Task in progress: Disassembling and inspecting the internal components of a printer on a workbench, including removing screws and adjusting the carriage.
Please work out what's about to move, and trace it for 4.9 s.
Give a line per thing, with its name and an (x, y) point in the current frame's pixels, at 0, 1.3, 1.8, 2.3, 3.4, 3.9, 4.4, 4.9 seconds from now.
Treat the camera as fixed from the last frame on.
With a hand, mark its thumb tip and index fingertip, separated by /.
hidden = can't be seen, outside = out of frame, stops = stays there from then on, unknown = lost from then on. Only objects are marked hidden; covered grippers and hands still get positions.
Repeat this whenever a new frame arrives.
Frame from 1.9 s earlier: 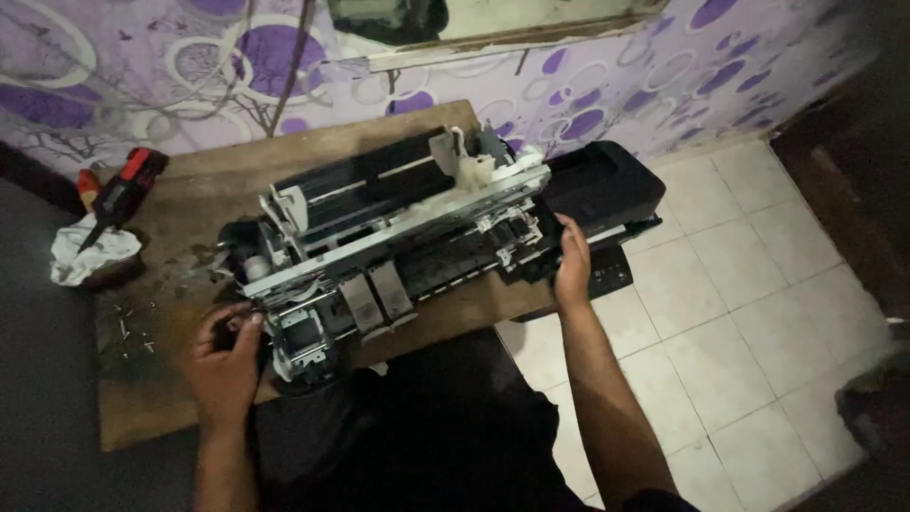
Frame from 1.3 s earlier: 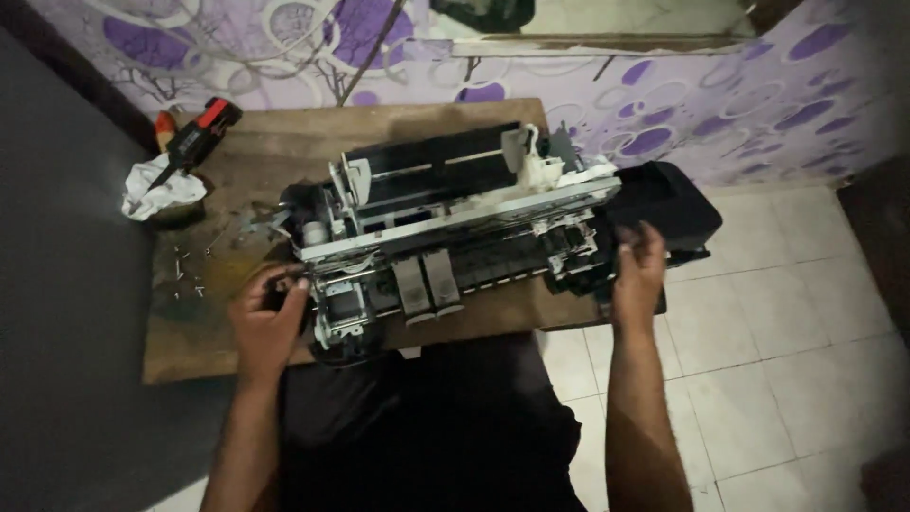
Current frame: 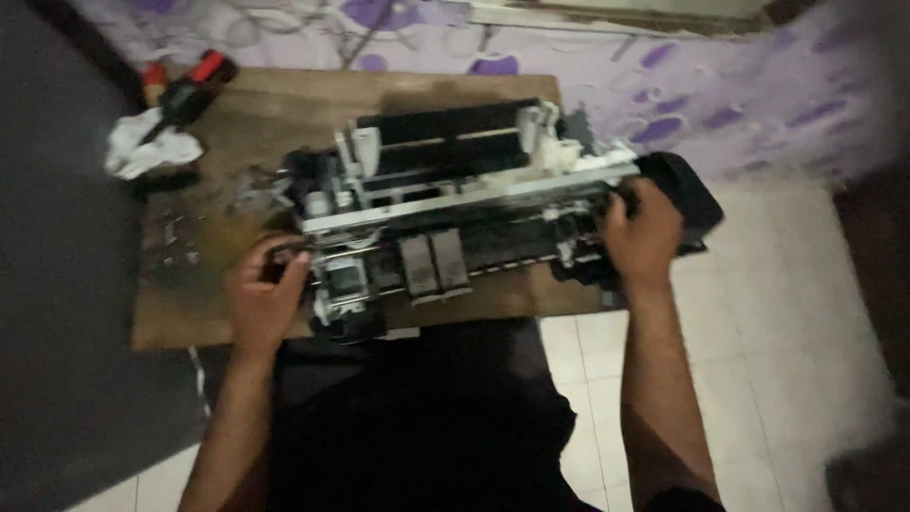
thin black carriage drive belt: (462, 220) (456, 219) (457, 222) (479, 222) (609, 197) (610, 188) stops
left hand: (302, 253)/(298, 241) (295, 254)/(292, 243) (292, 258)/(288, 246) (401, 235)/(397, 213) (570, 190)/(557, 201) (579, 198)/(574, 179) (586, 176)/(585, 167) (585, 174)/(578, 172)
right hand: (617, 192)/(625, 188) (622, 191)/(628, 195) (626, 207)/(630, 203) (624, 200)/(627, 200) (623, 193)/(633, 194) (620, 190)/(641, 177) (626, 188)/(637, 178) (628, 187)/(635, 182)

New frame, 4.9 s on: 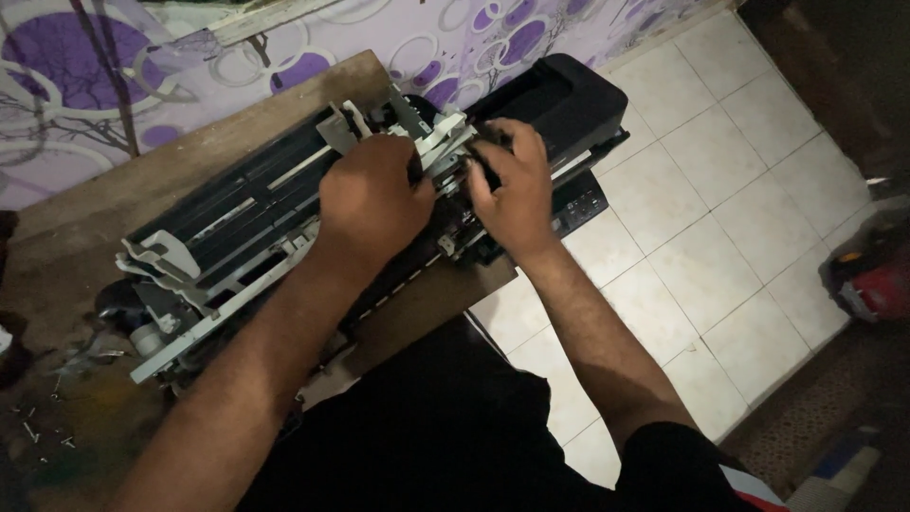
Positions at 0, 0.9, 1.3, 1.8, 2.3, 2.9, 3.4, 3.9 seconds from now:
thin black carriage drive belt: (454, 164) (451, 170) (452, 167) (453, 170) (451, 172) (471, 150) stops
left hand: (418, 163)/(407, 168) (423, 166)/(410, 153) (424, 165)/(409, 159) (427, 161)/(410, 151) (425, 163)/(411, 152) (446, 177)/(424, 151) (451, 166)/(428, 116) (455, 166)/(432, 122)
right hand: (470, 155)/(474, 146) (470, 162)/(477, 152) (463, 160)/(469, 147) (466, 176)/(474, 166) (469, 167)/(475, 163) (474, 158)/(480, 143) (466, 150)/(483, 152) (467, 149)/(483, 149)

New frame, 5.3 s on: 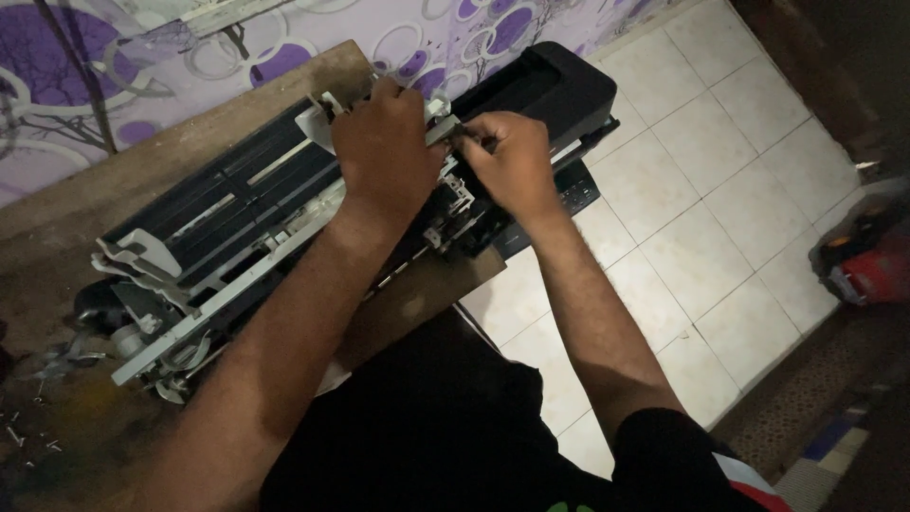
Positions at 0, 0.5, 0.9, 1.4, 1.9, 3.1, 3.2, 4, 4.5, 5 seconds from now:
thin black carriage drive belt: (458, 134) (456, 138) (409, 183) (262, 309) (196, 339) (205, 347) (204, 347) (284, 296) (321, 258) (344, 248)
left hand: (443, 151)/(414, 117) (441, 152)/(409, 107) (348, 179)/(310, 80) unknown
right hand: (461, 138)/(461, 135) (459, 142)/(469, 145) (460, 142)/(466, 132) (450, 193)/(451, 189) (364, 221)/(361, 214) (335, 250)/(326, 242) (337, 252)/(332, 240) (478, 170)/(470, 159) (483, 139)/(487, 132) (511, 127)/(512, 119)

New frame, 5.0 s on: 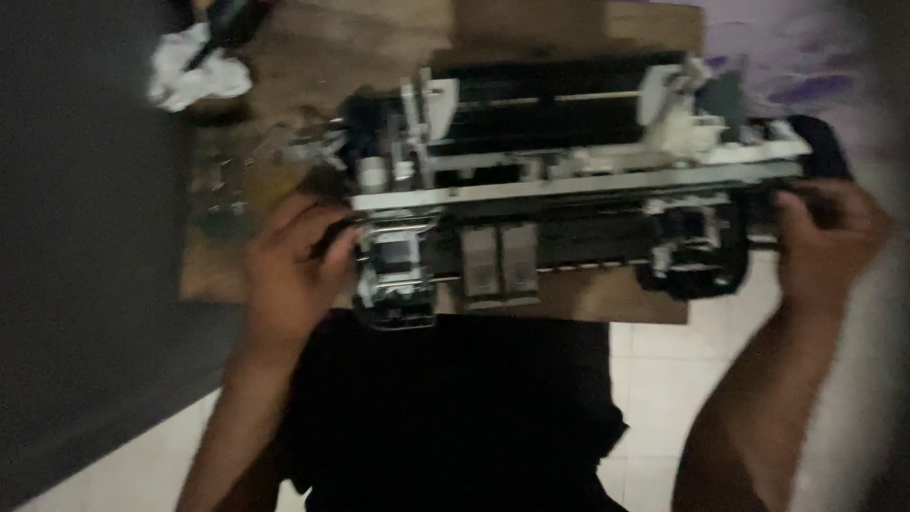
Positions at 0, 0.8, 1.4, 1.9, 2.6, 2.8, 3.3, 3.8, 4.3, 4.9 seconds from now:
thin black carriage drive belt: (569, 209) (540, 214) (537, 214) (536, 213) (540, 214) (526, 215) (543, 214) (543, 213) (542, 212) (536, 212)
left hand: (353, 230)/(350, 216) (348, 221)/(347, 217) (342, 223)/(332, 218) (349, 224)/(340, 216) (351, 222)/(343, 217) (349, 224)/(344, 221) (356, 223)/(348, 220) (353, 218)/(345, 215) (355, 220)/(350, 219) (343, 224)/(335, 222)
right hand: (785, 195)/(797, 190) (781, 190)/(783, 191) (773, 194)/(777, 193) (775, 192)/(779, 193) (791, 199)/(793, 198) (795, 204)/(802, 198) (767, 192)/(776, 186) (777, 199)/(778, 191) (785, 197)/(787, 198) (779, 194)/(785, 193)

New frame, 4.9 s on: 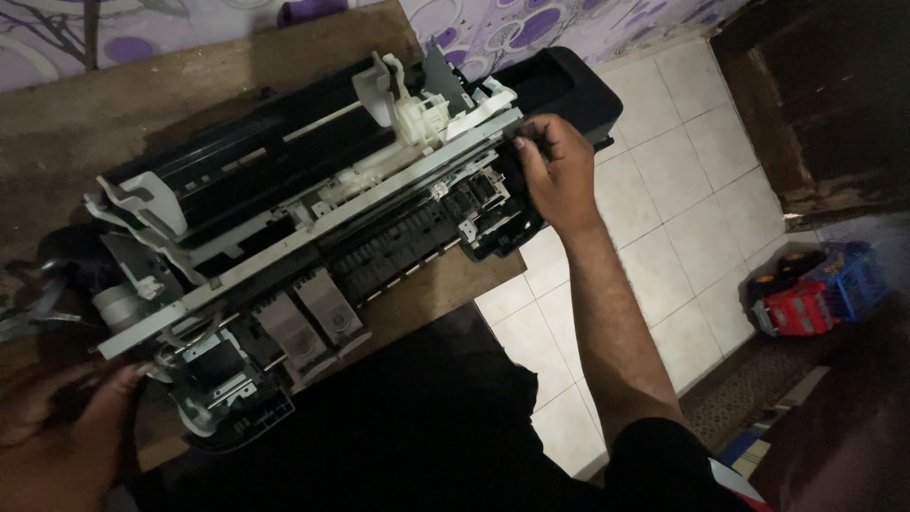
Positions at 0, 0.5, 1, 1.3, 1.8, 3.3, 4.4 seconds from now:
thin black carriage drive belt: (331, 249) (342, 239) (524, 137) (525, 133) (524, 139) (512, 125) (514, 122)
left hand: (134, 361)/(124, 364) (147, 349)/(131, 333) (494, 142)/(488, 165) (489, 142)/(491, 152) (495, 141)/(495, 160) (493, 124)/(490, 113) (487, 134)/(491, 134)
right hand: (520, 138)/(522, 136) (522, 139)/(524, 138) (525, 142)/(524, 134) (528, 139)/(529, 135) (524, 139)/(528, 139) (513, 127)/(516, 129) (513, 127)/(506, 123)

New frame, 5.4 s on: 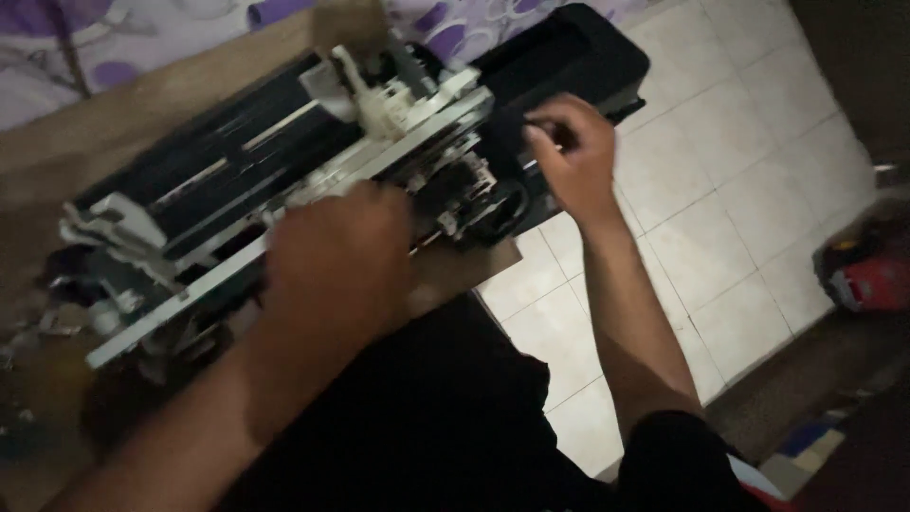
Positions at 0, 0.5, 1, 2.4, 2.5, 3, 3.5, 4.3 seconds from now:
thin black carriage drive belt: (434, 161) (276, 276) (237, 300) (313, 234) (318, 233) (325, 240) stops
left hand: (394, 230)/(380, 242) (88, 409)/(58, 409) (79, 421)/(64, 412) (137, 379)/(122, 370) (134, 380)/(125, 367) (143, 371)/(125, 354) (138, 368)/(127, 356) (141, 366)/(134, 354)
right hand: (527, 124)/(528, 121) (347, 225)/(342, 233) (342, 239)/(351, 242) (506, 148)/(497, 137) (522, 132)/(518, 123) (501, 149)/(495, 141) (405, 228)/(400, 200) (450, 221)/(446, 203)

